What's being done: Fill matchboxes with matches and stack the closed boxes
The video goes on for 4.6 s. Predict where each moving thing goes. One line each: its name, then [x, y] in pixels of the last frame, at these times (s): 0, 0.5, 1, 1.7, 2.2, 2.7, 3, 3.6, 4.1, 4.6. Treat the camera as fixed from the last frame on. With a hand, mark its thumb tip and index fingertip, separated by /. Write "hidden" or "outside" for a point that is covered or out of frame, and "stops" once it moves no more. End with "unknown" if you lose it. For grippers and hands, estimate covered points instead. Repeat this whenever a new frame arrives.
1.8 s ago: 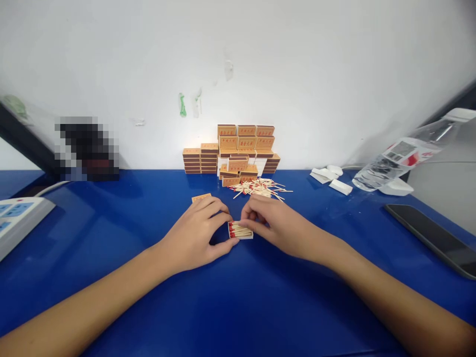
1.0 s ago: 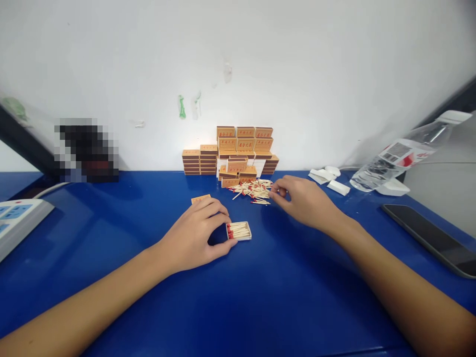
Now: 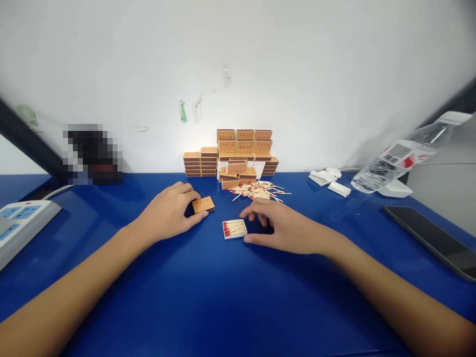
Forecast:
white matchbox tray: [234, 229] [241, 212] [244, 213] [243, 209] [243, 207] [243, 206] [244, 209] hidden hidden hidden
orange matchbox sleeve: [203, 205] [217, 210] [220, 210] [219, 207] [219, 206] [221, 207] [223, 208] [227, 207] [188, 161] [190, 151]
left hand: [206, 212]/[200, 201] [219, 221]/[220, 202] [218, 220]/[223, 200] [223, 220]/[225, 201] [223, 219]/[222, 198] [223, 220]/[223, 200] [226, 223]/[223, 201] [229, 222]/[223, 200] [195, 169]/[188, 157] [191, 154]/[184, 145]
right hand: [244, 240]/[242, 222] [250, 221]/[249, 211] [252, 220]/[249, 212] [251, 217]/[254, 214] [253, 216]/[254, 210] [250, 214]/[245, 205] [247, 220]/[246, 208] [229, 248]/[236, 190] [240, 223]/[240, 180] [258, 201]/[249, 197]

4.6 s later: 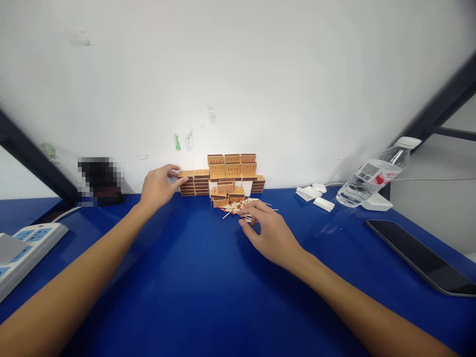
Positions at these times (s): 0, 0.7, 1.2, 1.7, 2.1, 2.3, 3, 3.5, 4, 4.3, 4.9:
white matchbox tray: hidden hidden [281, 195] [220, 242] [219, 242] [219, 244] [223, 249] [224, 250] stops
pinch of red-tipped matches: hidden hidden hidden hidden hidden hidden [242, 226] [229, 242] [227, 254] [227, 255] [225, 258]
left hand: [186, 177]/[180, 170] [187, 216]/[192, 214] [195, 225]/[195, 225] [216, 257]/[213, 231] [212, 251]/[211, 241] [212, 252]/[212, 240] [216, 256]/[218, 245] [217, 257]/[218, 246] [220, 260]/[219, 249] stops
right hand: [243, 221]/[236, 217] [297, 179]/[299, 183] [287, 201]/[285, 203] [250, 198]/[252, 204] [256, 210]/[258, 211] [251, 219]/[252, 217] [246, 226]/[252, 228] [237, 240]/[242, 244] [239, 243]/[241, 245] [237, 246]/[240, 250] [232, 253]/[233, 259]

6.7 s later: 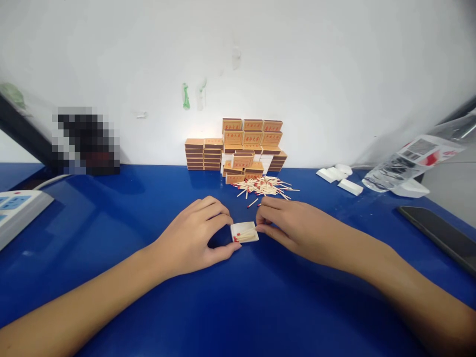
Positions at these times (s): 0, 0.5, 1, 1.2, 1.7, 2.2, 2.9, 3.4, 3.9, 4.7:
red-tipped match: hidden hidden hidden hidden [264, 204] [253, 206] [241, 225] hidden hidden hidden
pinch of red-tipped matches: hidden hidden hidden hidden hidden hidden hidden hidden [268, 194] [244, 227]
right hand: [260, 224]/[265, 231] [257, 227]/[255, 233] [255, 230]/[251, 236] [255, 228]/[251, 233] [268, 200]/[271, 204] [256, 202]/[256, 205] [255, 211]/[253, 215] [271, 193]/[270, 192] [273, 193]/[278, 198] [255, 226]/[256, 230]

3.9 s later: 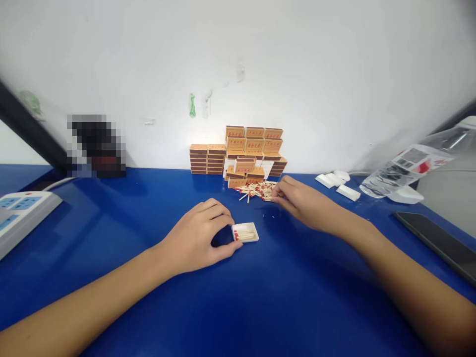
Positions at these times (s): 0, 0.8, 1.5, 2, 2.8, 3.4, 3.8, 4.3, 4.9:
pinch of red-tipped matches: [269, 198] [246, 230] [247, 230] hidden hidden hidden hidden hidden hidden
pinch of red-tipped matches: hidden hidden hidden hidden hidden hidden [280, 200] [256, 227] hidden
left hand: [241, 242]/[237, 230] [241, 242]/[238, 231] [241, 243]/[238, 231] [244, 245]/[242, 232] [241, 243]/[238, 232] [242, 242]/[239, 230] [243, 243]/[240, 231] [246, 238]/[245, 222] [241, 241]/[238, 229]
right hand: [274, 197]/[279, 202] [256, 229]/[258, 233] [262, 225]/[256, 230] [267, 204]/[267, 208] [263, 214]/[264, 222] [284, 199]/[289, 199] [284, 201]/[288, 208] [268, 201]/[270, 204] [270, 203]/[279, 209]

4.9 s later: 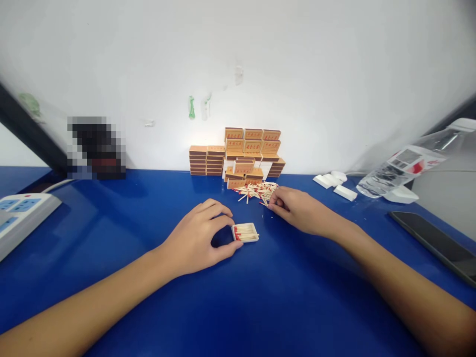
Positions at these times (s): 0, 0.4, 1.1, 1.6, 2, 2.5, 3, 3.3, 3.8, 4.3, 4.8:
pinch of red-tipped matches: hidden hidden [283, 205] [286, 206] [281, 208] [257, 209] [258, 213] [248, 226] hidden hidden hidden
right hand: [269, 203]/[278, 209] [276, 203]/[282, 211] [288, 208]/[294, 213] [287, 206]/[297, 212] [283, 205]/[289, 213] [261, 208]/[266, 211] [264, 210]/[269, 215] [257, 222]/[257, 227] [257, 233]/[262, 239] [252, 233]/[256, 240] [269, 199]/[271, 203]

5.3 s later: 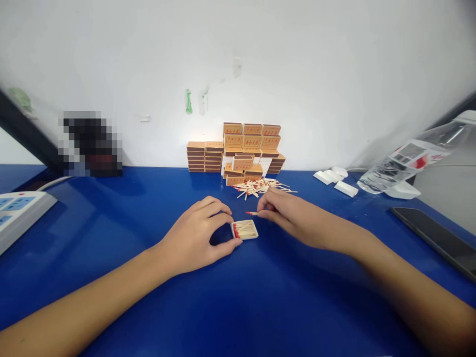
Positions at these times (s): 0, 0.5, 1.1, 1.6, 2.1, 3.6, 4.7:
pinch of red-tipped matches: [252, 213] [244, 226] hidden hidden hidden hidden hidden
pinch of red-tipped matches: hidden hidden hidden [258, 199] [260, 203] [242, 230] [243, 230]
right hand: [262, 208]/[265, 215] [253, 222]/[254, 227] [260, 196]/[266, 197] [265, 198]/[269, 204] [267, 203]/[271, 207] [249, 224]/[250, 227] [253, 227]/[256, 233]

